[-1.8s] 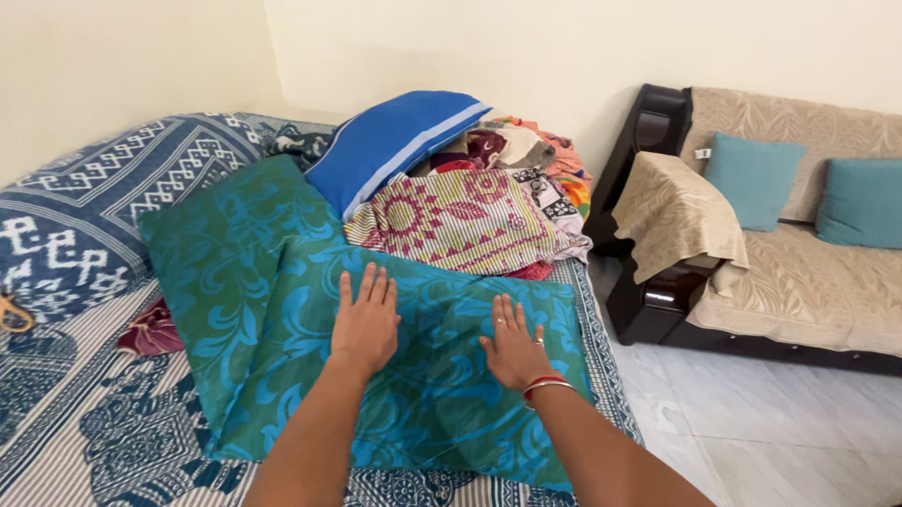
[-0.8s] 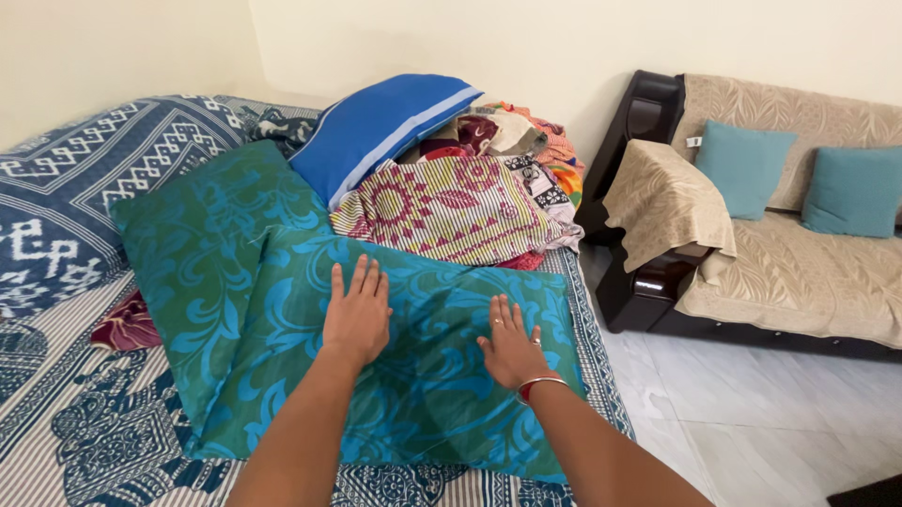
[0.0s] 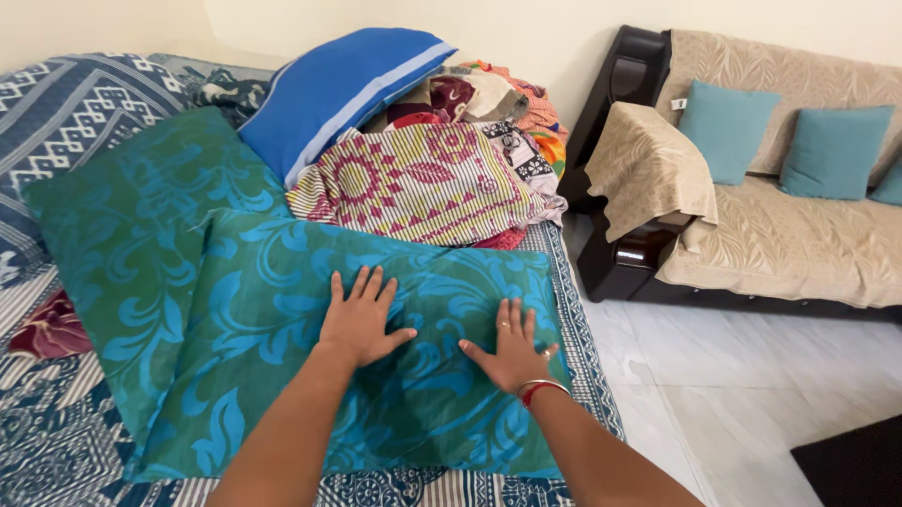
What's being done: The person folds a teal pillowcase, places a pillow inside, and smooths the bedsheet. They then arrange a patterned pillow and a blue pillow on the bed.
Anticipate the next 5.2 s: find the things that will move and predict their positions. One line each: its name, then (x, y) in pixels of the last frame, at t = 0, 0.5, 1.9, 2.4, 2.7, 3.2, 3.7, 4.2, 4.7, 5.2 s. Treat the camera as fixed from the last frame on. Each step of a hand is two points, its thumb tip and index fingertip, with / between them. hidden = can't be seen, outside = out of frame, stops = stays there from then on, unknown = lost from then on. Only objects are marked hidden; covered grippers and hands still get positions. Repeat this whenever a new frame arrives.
teal floral pillow: (359, 355) (362, 352) (207, 373) (217, 367) (211, 387) (202, 421) (182, 422) (229, 418) (236, 396) (172, 414)
left hand: (413, 333)/(390, 279) (423, 295)/(398, 251) (225, 294)/(199, 283) (318, 293)/(243, 221) (301, 307)/(267, 269) (319, 338)/(254, 274) (325, 343)/(272, 297) (322, 341)/(256, 291) (262, 315)/(232, 274) (308, 404)/(226, 307)
right hand: (460, 346)/(508, 301) (500, 344)/(561, 345) (423, 331)/(464, 338) (452, 319)/(438, 332) (428, 323)/(437, 327) (314, 227)/(312, 237) (354, 240)/(341, 263) (360, 301)/(386, 290) (379, 325)/(404, 318) (287, 286)/(299, 296)

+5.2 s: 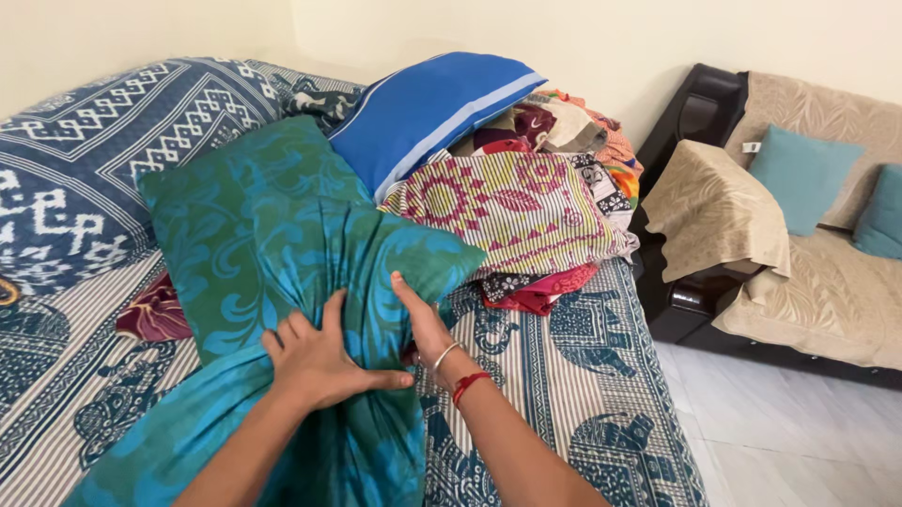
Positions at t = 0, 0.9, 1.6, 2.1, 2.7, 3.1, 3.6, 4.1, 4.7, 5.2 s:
teal floral pillow: (303, 380) (291, 322) (304, 303) (299, 313) (331, 347) stops
striped floral pillowcase: (505, 211) (505, 211) (510, 197) (508, 202) (578, 248) (560, 326) (508, 390) (489, 386) (521, 362) (534, 335)
left hand: (410, 387)/(337, 290) (353, 294)/(293, 244) (359, 290)/(293, 250) (360, 286)/(293, 247) (513, 285)/(492, 257) (476, 240)/(497, 260) (462, 308)/(416, 316) (472, 295)/(469, 297) (494, 312)/(450, 258) (428, 266)/(441, 238)
right hand: (400, 276)/(394, 287) (428, 298)/(425, 298) (428, 272)/(436, 268) (487, 263)/(478, 260) (560, 251)/(534, 253) (564, 308)/(539, 340) (527, 332)/(518, 334) (540, 343)/(529, 354) (576, 260)/(555, 263) (625, 235)/(615, 251)

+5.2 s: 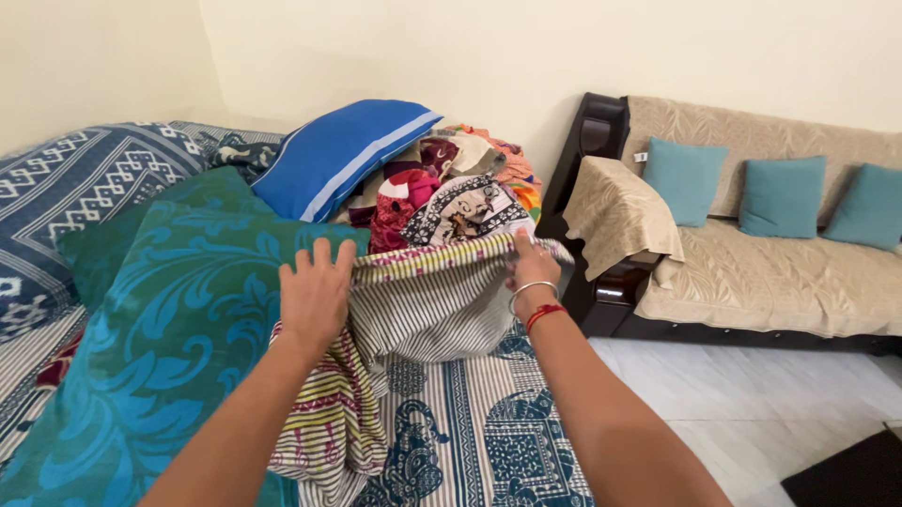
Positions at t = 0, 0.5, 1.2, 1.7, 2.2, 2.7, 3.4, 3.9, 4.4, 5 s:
striped floral pillowcase: (395, 324) (402, 346) (364, 340) (384, 310) (378, 310) (396, 255) (432, 254) (411, 236) (400, 246) (401, 240)
left hand: (336, 285)/(344, 257) (460, 296)/(447, 244) (316, 201)/(322, 193) (338, 252)/(328, 246) (378, 193)/(408, 205) (343, 175)/(344, 183) (341, 205)/(333, 228) (389, 196)/(335, 164) (393, 340)/(361, 313) (405, 325)/(401, 313)
right hand: (521, 234)/(517, 250) (471, 243)/(469, 257) (443, 362)/(455, 363) (541, 217)/(499, 228) (428, 330)/(484, 290) (529, 202)/(515, 190) (490, 239)/(468, 197) (458, 185)/(513, 139) (454, 359)/(484, 359) (436, 344)/(427, 346)

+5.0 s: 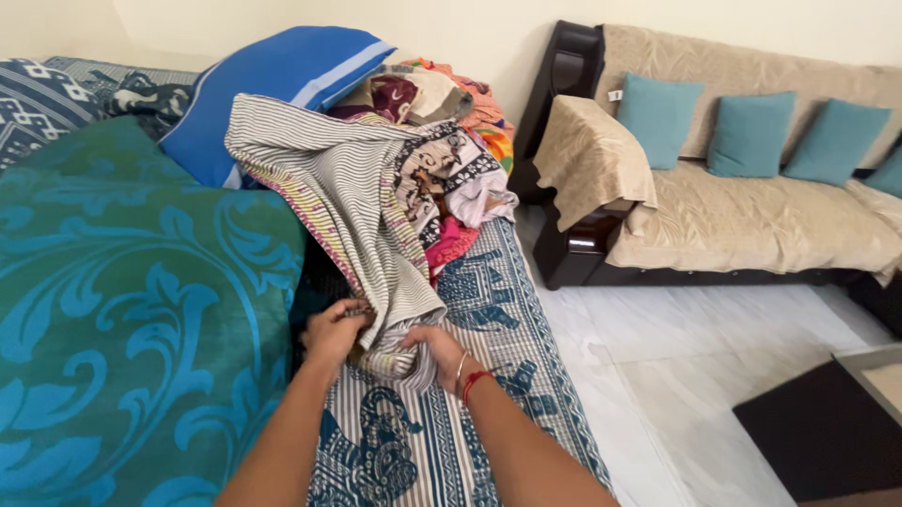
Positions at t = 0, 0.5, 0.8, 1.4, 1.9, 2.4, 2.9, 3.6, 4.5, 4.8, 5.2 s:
teal floral pillow: (134, 345) (134, 345) (134, 345) (134, 345) (95, 412) (121, 436) (77, 471) outside (167, 449) (169, 454) (168, 463)
striped floral pillowcase: (359, 225) (375, 244) (389, 282) (365, 305) (359, 296) (359, 296) (359, 296) (359, 296) (359, 296) (362, 270) (363, 284)
left hand: (371, 314)/(366, 299) (362, 296)/(353, 314) (296, 314)/(293, 330) (247, 333)/(224, 310) (100, 349)/outside (17, 376)/outside (43, 343)/outside (343, 430)/(300, 338) (300, 390)/(302, 324) (296, 395)/(300, 326) (292, 401)/(300, 327)
right hand: (406, 336)/(396, 338) (453, 301)/(449, 318) (512, 321)/(518, 341) (373, 346)/(393, 355) (245, 346)/(312, 291) (272, 314)/(309, 312) (249, 295)/(291, 299) (314, 345)/(335, 385) (439, 379)/(436, 361) (447, 357)/(438, 334) (449, 350)/(433, 336)

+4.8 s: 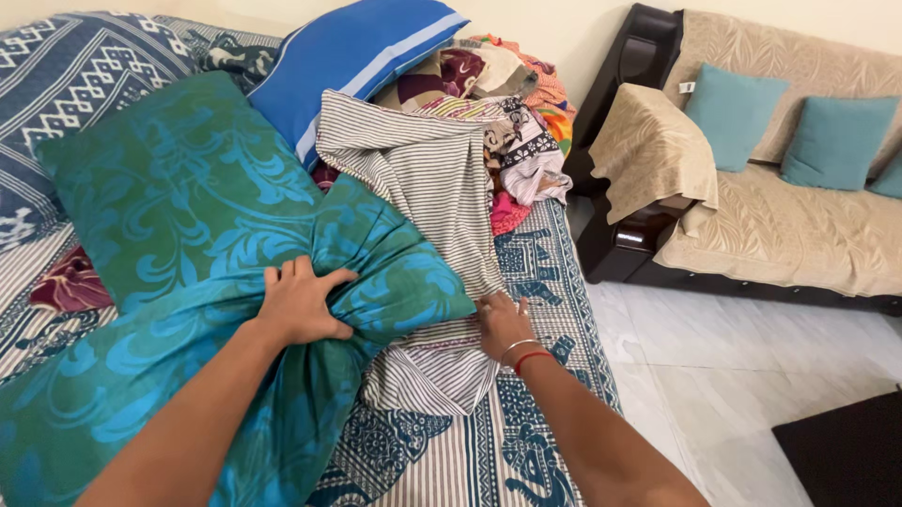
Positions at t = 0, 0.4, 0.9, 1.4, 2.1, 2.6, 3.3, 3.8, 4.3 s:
teal floral pillow: (247, 366) (248, 367) (232, 420) (228, 435) (218, 481) (230, 451) (246, 398) (258, 378) (285, 363)
striped floral pillowcase: (430, 218) (436, 227) (427, 227) (413, 229) (403, 257) (406, 237) (424, 225) (428, 216) (413, 199)
left hand: (345, 340)/(352, 278) (342, 344)/(352, 279) (297, 413)/(341, 357) (289, 425)/(335, 377) (262, 457)/(322, 407) (324, 413)/(363, 371) (355, 344)/(358, 300) (361, 266)/(349, 250) (392, 242)/(372, 219)
right hand: (484, 326)/(477, 304) (487, 318)/(473, 303) (472, 305)/(453, 264) (468, 280)/(428, 230) (471, 288)/(413, 236) (464, 251)/(441, 195) (449, 275)/(461, 252) (397, 292)/(404, 300) (445, 289)/(486, 244)

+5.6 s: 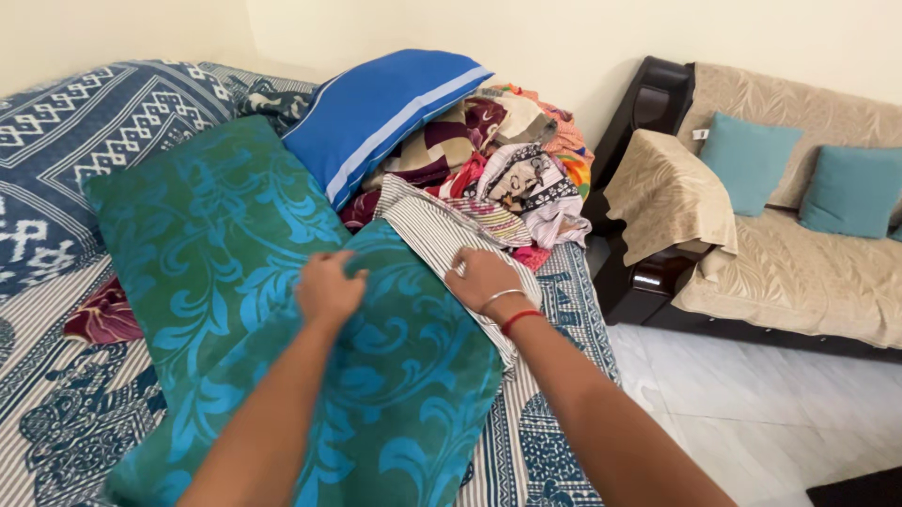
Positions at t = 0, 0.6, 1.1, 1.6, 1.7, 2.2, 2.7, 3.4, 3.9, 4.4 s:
teal floral pillow: (359, 387) (361, 376) (376, 400) (361, 452) (356, 456) (348, 456) (356, 464) (361, 433) (324, 421) (314, 410)
striped floral pillowcase: (458, 246) (463, 249) (442, 229) (454, 263) (455, 269) (447, 274) (449, 274) (408, 288) (404, 270) (401, 261)
left hand: (365, 275)/(352, 256) (392, 281)/(368, 236) (445, 294)/(406, 242) (415, 301)/(400, 301) (412, 319)/(395, 311) (369, 350)/(368, 341) (389, 327)/(383, 316) (290, 338)/(278, 324) (490, 427)/(454, 345) (432, 347)/(455, 319)
right hand: (450, 275)/(460, 272) (427, 266)/(431, 232) (430, 232)/(426, 220) (414, 309)/(402, 306) (415, 317)/(413, 312) (376, 303)/(378, 282) (384, 293)/(374, 282) (459, 382)/(455, 356) (482, 351)/(485, 354) (479, 319)/(467, 323)

